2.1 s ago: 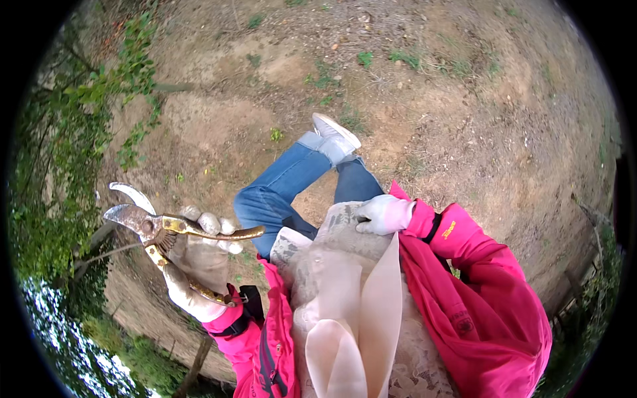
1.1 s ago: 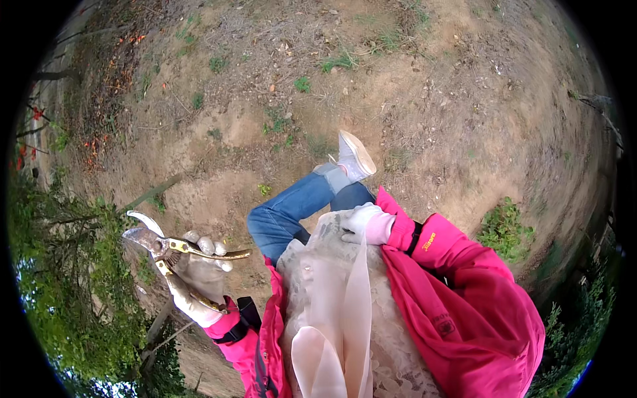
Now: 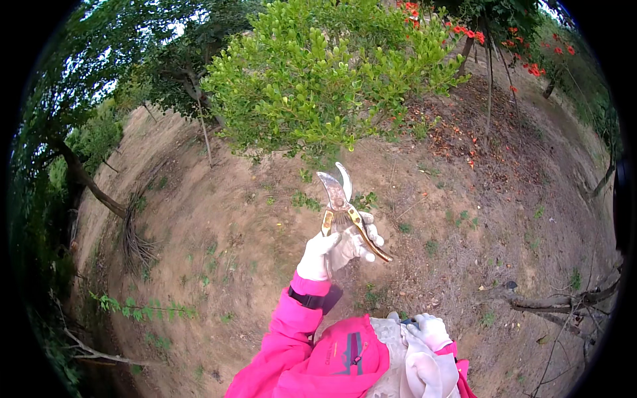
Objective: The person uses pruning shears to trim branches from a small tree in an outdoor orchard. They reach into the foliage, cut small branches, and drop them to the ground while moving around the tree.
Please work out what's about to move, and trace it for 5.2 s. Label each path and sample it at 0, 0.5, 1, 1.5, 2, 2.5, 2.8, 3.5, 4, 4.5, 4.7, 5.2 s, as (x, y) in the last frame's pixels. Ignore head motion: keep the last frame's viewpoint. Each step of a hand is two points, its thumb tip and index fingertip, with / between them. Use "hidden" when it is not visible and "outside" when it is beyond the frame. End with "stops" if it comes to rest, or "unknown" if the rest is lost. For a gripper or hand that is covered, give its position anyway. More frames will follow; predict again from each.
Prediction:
gold-handled pruning shears: (339, 207) (309, 159) (293, 128) (307, 131) (318, 112) (330, 95) (325, 95) (317, 83) (321, 88) (301, 86) (300, 80) (321, 97)
left hand: (336, 233)/(370, 215) (298, 172)/(333, 158) (275, 129)/(301, 124) (297, 147)/(322, 154) (311, 113)/(340, 114) (320, 90)/(347, 93) (315, 94)/(344, 96) (302, 77)/(335, 76) (317, 93)/(340, 101) (281, 83)/(321, 79) (283, 78)/(319, 71) (311, 112)/(351, 114)
right hand: (407, 327)/(415, 323) (432, 304)/(436, 297) (412, 293)/(417, 288) (374, 286)/(382, 285) (383, 286)/(390, 282) (389, 293)/(398, 290) stops

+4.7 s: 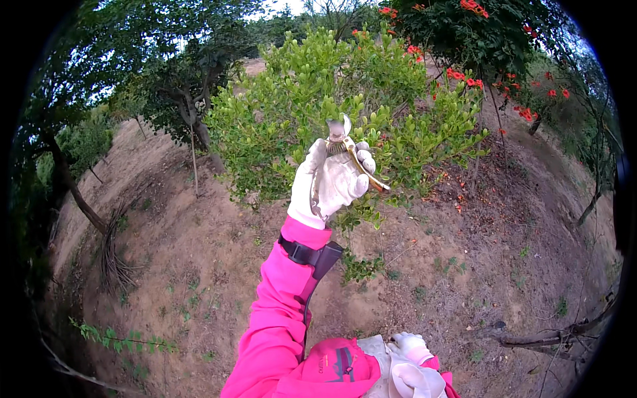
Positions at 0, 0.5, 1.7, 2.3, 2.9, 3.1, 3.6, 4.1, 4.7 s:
gold-handled pruning shears: (338, 146) (367, 176) (459, 178) (451, 169) (424, 229) (433, 238) (455, 169) (444, 154) (446, 171)
left hand: (320, 140)/(360, 139) (361, 196)/(393, 196) (461, 175)/(469, 187) (455, 167)/(461, 177) (424, 238)/(436, 235) (443, 259)/(448, 245) (461, 186)/(467, 179) (452, 171)/(454, 163) (463, 190)/(451, 168)
right hand: (388, 346)/(394, 341) (390, 346)/(396, 340) (406, 350)/(412, 350) (414, 351)/(420, 351) (432, 354)/(437, 353) (426, 350)/(430, 351) (443, 331)/(445, 331) (440, 287)/(442, 288) (440, 269)/(440, 269)

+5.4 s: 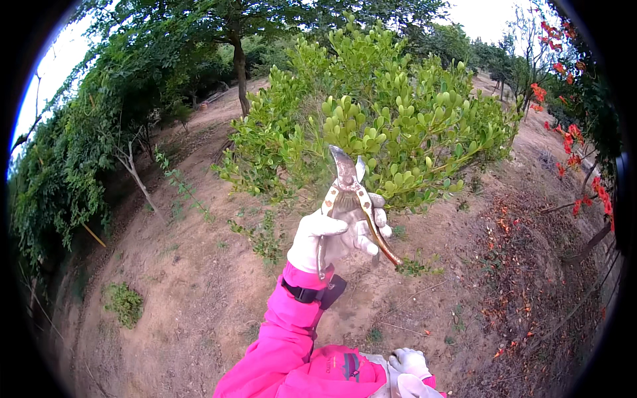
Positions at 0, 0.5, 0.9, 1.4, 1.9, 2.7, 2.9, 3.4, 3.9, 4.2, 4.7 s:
gold-handled pruning shears: (346, 191) (343, 201) (343, 201) (337, 179) (313, 183) (314, 179) (319, 184) (398, 288) (449, 203) (462, 172) (434, 162)
left hand: (341, 224)/(372, 190) (345, 239)/(375, 198) (339, 239)/(379, 197) (327, 209)/(372, 179) (308, 218)/(337, 200) (300, 200)/(349, 180) (310, 205)/(342, 180) (378, 321)/(429, 299) (452, 232)/(476, 213) (467, 191)/(484, 183) (437, 159)/(454, 158)
right hand: (390, 359)/(395, 356) (393, 366)/(397, 362) (395, 373)/(399, 369) (396, 367)/(401, 364) (385, 361)/(391, 358) (383, 359)/(388, 356) (393, 362)/(397, 359) (399, 367)/(405, 364) (404, 365)/(408, 361) (406, 364)/(411, 361) (409, 366)/(413, 363)

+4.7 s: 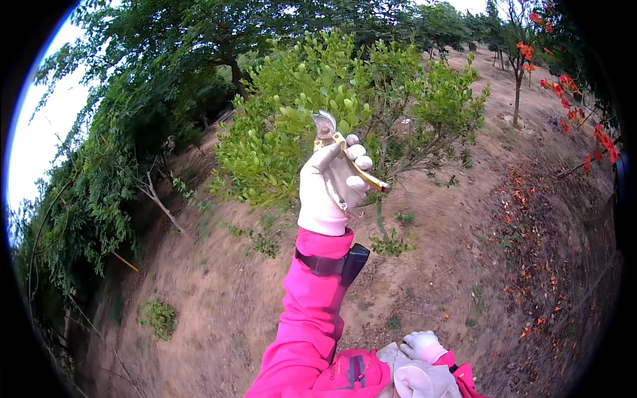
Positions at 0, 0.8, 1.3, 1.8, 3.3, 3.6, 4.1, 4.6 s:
gold-handled pruning shears: (329, 145) (333, 159) (331, 154) (359, 226) (403, 256) (386, 217) (348, 128) (352, 131)
left hand: (332, 142)/(351, 136) (332, 169)/(361, 156) (337, 164)/(350, 162) (354, 257)/(390, 232) (407, 275)/(420, 265) (401, 247)/(420, 222) (345, 120)/(375, 123) (342, 130)/(373, 128)
right hand: (401, 348)/(409, 345) (402, 349)/(409, 346) (402, 349)/(409, 345) (400, 351)/(407, 348) (428, 359)/(434, 357) (436, 358)/(442, 355) (436, 341)/(440, 337) (422, 325)/(427, 323)

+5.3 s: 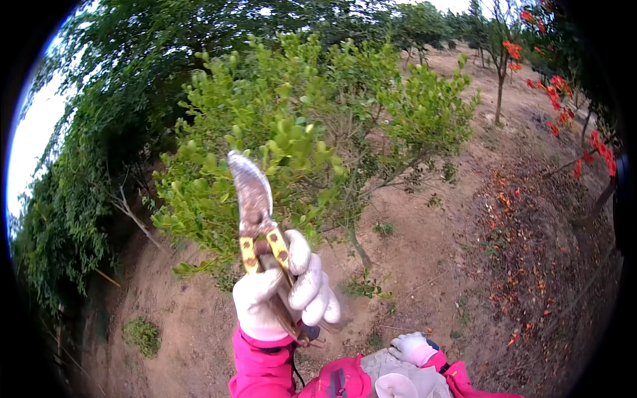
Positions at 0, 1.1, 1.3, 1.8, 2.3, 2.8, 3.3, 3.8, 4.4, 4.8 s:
gold-handled pruning shears: (260, 237) (461, 124) (465, 126) (453, 120) (481, 151) (435, 117) (430, 108) (417, 103) (310, 134) (297, 137)
left hand: (262, 275)/(292, 271) (470, 134)/(474, 129) (471, 133)/(477, 132) (462, 128)/(467, 124) (487, 165)/(492, 160) (441, 125)/(456, 121) (430, 105)/(445, 105) (429, 113)/(437, 113) (322, 135)/(335, 121) (306, 135)/(318, 131)
right hand: (389, 352)/(395, 348) (472, 303)/(475, 301) (474, 298)/(477, 296) (471, 293)/(473, 292) (470, 298)/(473, 296) (462, 303)/(465, 301) (460, 305)/(462, 302) (458, 305)/(460, 302) (453, 308)/(453, 303) (451, 308)/(451, 303)

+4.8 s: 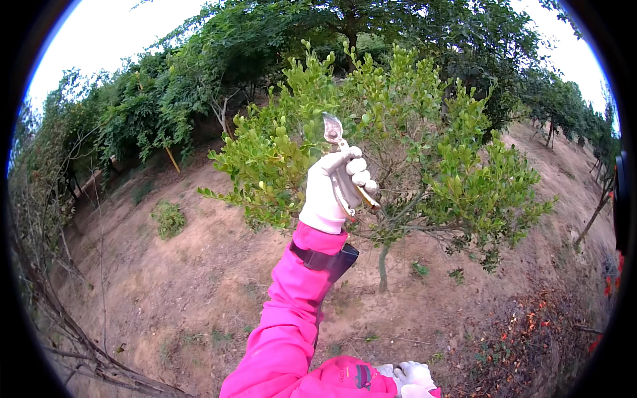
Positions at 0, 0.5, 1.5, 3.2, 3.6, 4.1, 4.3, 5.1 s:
gold-handled pruning shears: (337, 147) (320, 103) (291, 158) (311, 134) (333, 172) (291, 223) (298, 217) (303, 257)
left hand: (345, 149)/(357, 150) (314, 98)/(338, 94) (275, 174)/(318, 159) (303, 134)/(327, 125) (329, 200)/(358, 193) (295, 245)/(324, 227) (299, 237)/(326, 221) (297, 282)/(340, 255)
right hand: (394, 371)/(400, 368) (391, 368)/(396, 365) (392, 367)/(398, 365) (389, 368)/(395, 366) (387, 368)/(392, 365) (382, 366)/(387, 362) (380, 366)/(386, 362) (377, 370)/(382, 366)

